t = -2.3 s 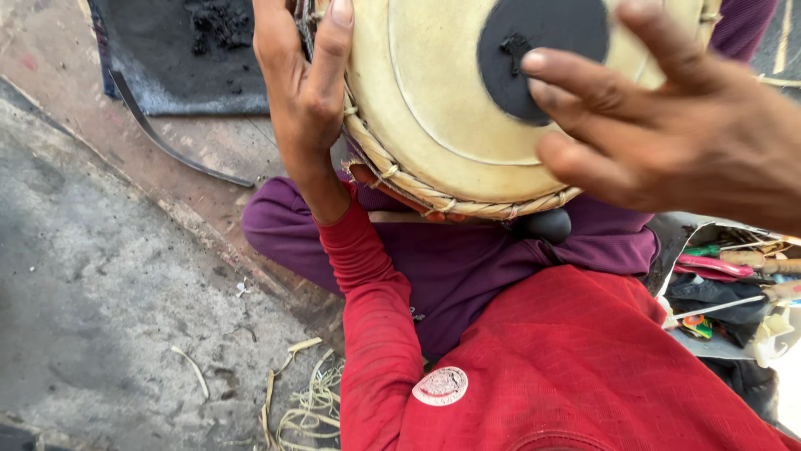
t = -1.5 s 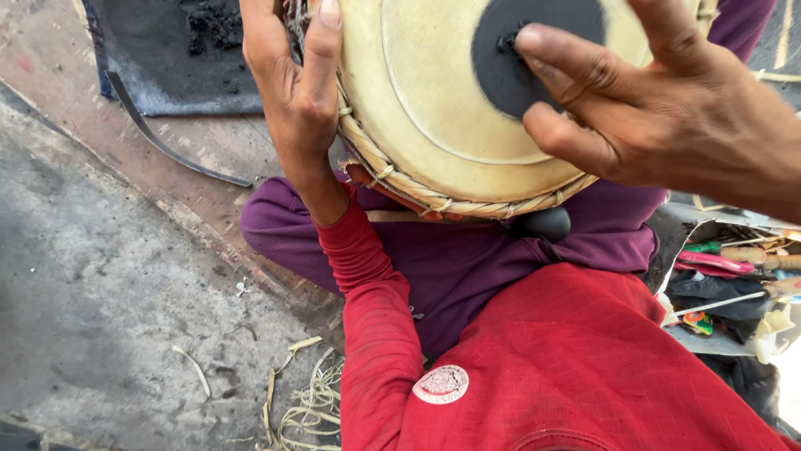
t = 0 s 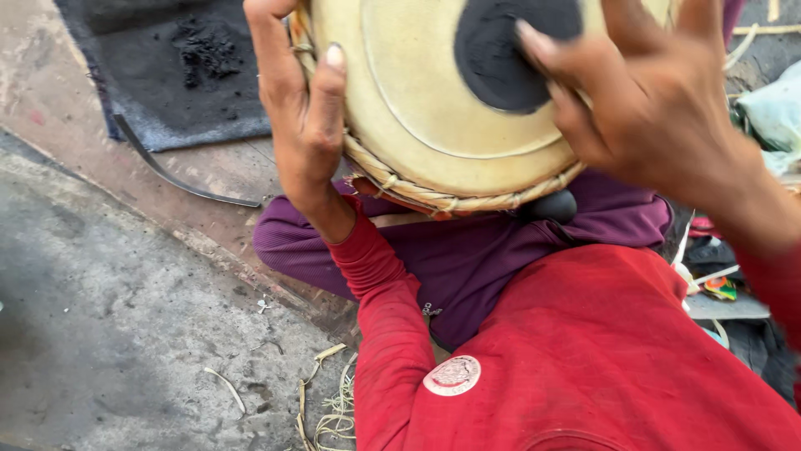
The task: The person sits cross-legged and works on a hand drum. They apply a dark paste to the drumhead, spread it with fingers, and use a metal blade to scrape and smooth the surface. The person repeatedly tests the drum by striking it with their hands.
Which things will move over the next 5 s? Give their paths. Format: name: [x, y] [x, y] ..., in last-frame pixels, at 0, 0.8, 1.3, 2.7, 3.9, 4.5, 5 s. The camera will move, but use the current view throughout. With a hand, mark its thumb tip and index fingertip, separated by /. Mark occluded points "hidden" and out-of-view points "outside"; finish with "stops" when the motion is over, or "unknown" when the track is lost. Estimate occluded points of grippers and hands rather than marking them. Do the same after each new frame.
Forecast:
hand drum with cream skin and black center: [486, 69] [504, 51] [501, 47] [510, 15] outside outside outside
left hand: [333, 59]/[305, 10] [357, 57]/outside [259, 52]/[215, 16] [396, 52]/outside [393, 36]/outside [393, 37]/outside [399, 36]/outside
right hand: [548, 87]/[528, 45] [545, 98]/[526, 54] [639, 35]/outside [605, 65]/[568, 29] [592, 47]/outside [614, 26]/outside [568, 10]/outside

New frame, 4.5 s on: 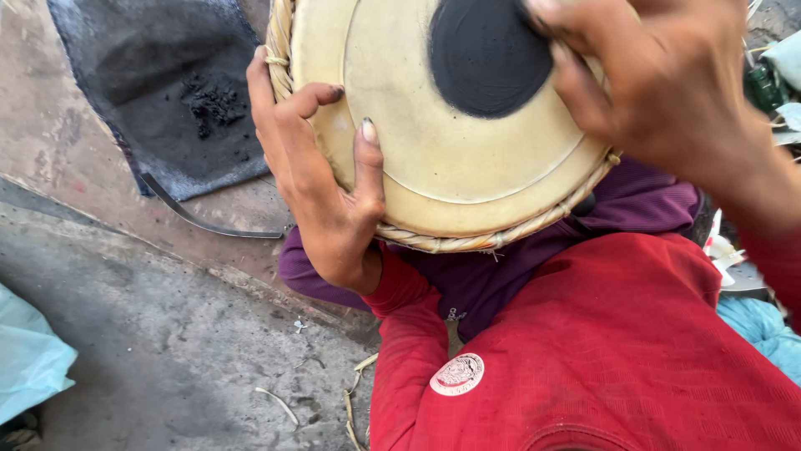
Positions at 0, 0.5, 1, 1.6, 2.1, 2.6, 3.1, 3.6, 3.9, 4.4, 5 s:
hand drum with cream skin and black center: [457, 78] [470, 74] [458, 85] [453, 86] [455, 65] [446, 54] [444, 79] [432, 92] [429, 99] [425, 100] [409, 120]
left hand: [365, 127]/[329, 97] [369, 126]/[333, 92] [370, 129]/[336, 97] [360, 131]/[323, 102] [267, 56]/[161, 47] [331, 52]/[264, 4] [326, 71]/[287, 54] [322, 85]/[287, 77] [319, 86]/[287, 82] [316, 88]/[288, 87] [301, 110]/[272, 114]
right hand: [559, 82]/[534, 45] [512, 80]/[477, 52] [541, 81]/[511, 59] [543, 61]/[531, 35] [571, 41]/[526, 21] [504, 71]/[451, 61] [492, 70]/[438, 40] [483, 96]/[439, 85] [500, 80]/[460, 47] [469, 85]/[434, 75] [495, 112]/[463, 94]

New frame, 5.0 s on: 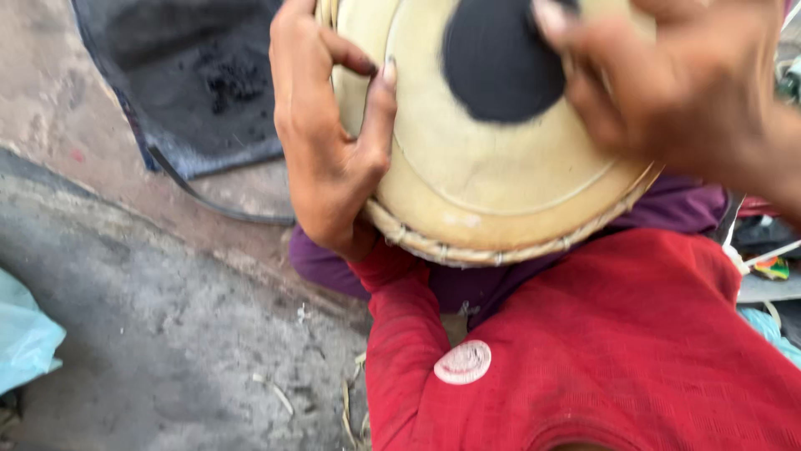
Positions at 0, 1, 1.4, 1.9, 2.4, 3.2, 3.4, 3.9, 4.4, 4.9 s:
hand drum with cream skin and black center: [504, 85] [507, 89] [504, 90] [509, 86] [513, 75] [525, 85] [527, 87] [507, 89] [498, 89] [500, 79]
left hand: [388, 68]/[362, 68] [382, 71]/[352, 60] [377, 70]/[353, 68] [379, 82]/[353, 75] [370, 85]/[345, 78] [248, 90]/[219, 79] [396, 66]/[362, 47] [391, 49]/[351, 33] [377, 60]/[320, 38] [370, 47]/[308, 14]
right hand: [582, 86]/[557, 64] [575, 107]/[566, 86] [567, 74]/[549, 49] [541, 84]/[513, 52] [533, 82]/[494, 53] unknown

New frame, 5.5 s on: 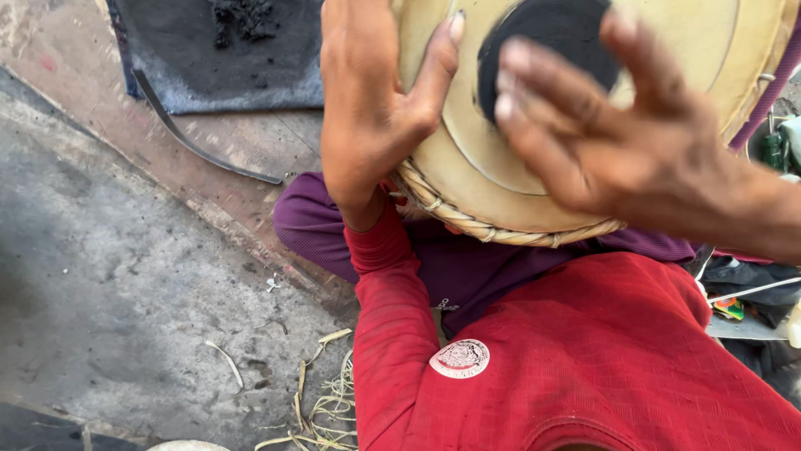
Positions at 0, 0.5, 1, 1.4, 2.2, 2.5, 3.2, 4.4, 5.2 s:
hand drum with cream skin and black center: [561, 78] [553, 94] [547, 94] [540, 93] [537, 98] [549, 93] [535, 92] [534, 90] [539, 87]
left hand: [451, 28]/outside [448, 38]/[412, 3] [440, 48]/[404, 1] [429, 49]/[397, 7] [417, 36]/[373, 7] [429, 30]/outside [419, 31]/[389, 3] [415, 8]/outside [407, 40]/[369, 16]
right hand: [556, 116]/[534, 91] [577, 139]/[545, 122] [598, 152]/[573, 127] [590, 127]/[566, 82] [575, 176]/[539, 153] [591, 113]/[559, 76] [597, 105]/[568, 60] [599, 160]/[575, 136] [573, 177]/[546, 155]

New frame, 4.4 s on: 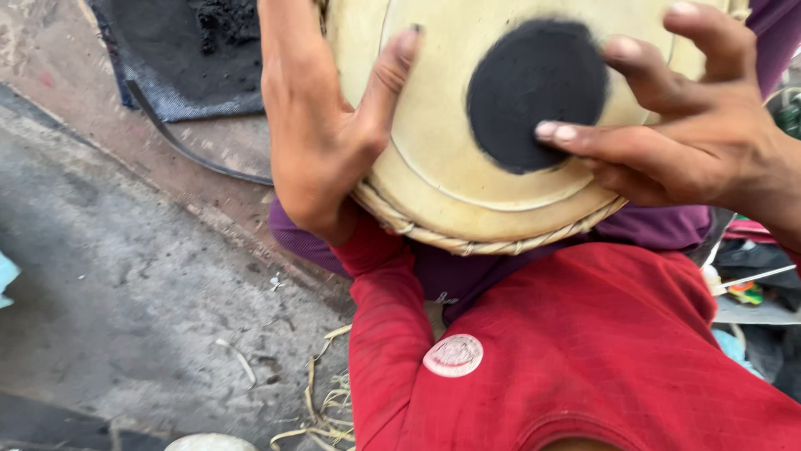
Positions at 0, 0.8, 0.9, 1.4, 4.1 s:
hand drum with cream skin and black center: [526, 88] [532, 85] [531, 87] [510, 80] [535, 10]
left hand: [405, 12]/outside [398, 43]/[359, 24] [398, 43]/[363, 28] [379, 42]/[345, 33] outside
right hand: [600, 150]/[573, 128] [573, 169]/[545, 148] [562, 150]/[520, 127] [617, 196]/[611, 165] outside

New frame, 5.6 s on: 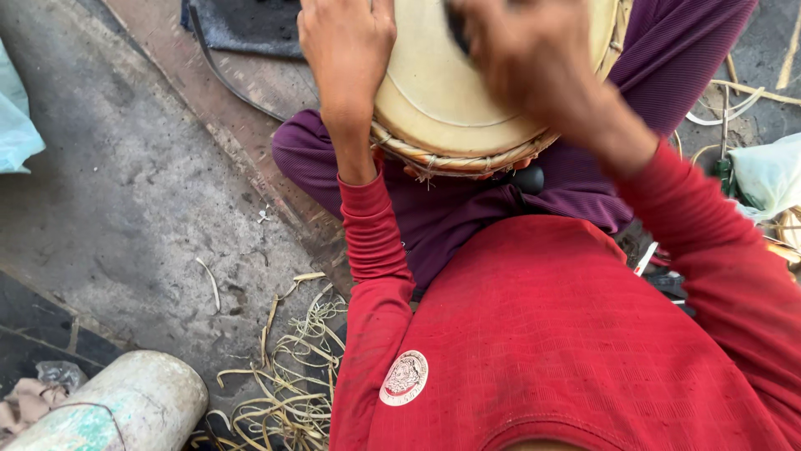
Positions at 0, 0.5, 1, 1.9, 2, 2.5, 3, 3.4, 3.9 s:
hand drum with cream skin and black center: [488, 50] [476, 42] [476, 4] stops
long curved metal blade: [225, 83] [225, 83] [332, 75] [621, 55] [643, 68] [719, 27] [735, 9] [725, 10] [704, 57]
left hand: outside [268, 11]/[249, 10] [230, 69]/[196, 71] [507, 147]/[479, 130] [519, 144]/[494, 127] [559, 122]/[533, 104] [568, 124]/[539, 107] [561, 106]/[530, 91] [542, 105]/[517, 88]
right hand: [486, 60]/[476, 25] [524, 106]/[554, 20] [565, 90]/outside [575, 121]/[580, 64] [577, 115]/[640, 24] [619, 85]/outside [616, 69]/[761, 0] [650, 84]/outside [652, 98]/outside

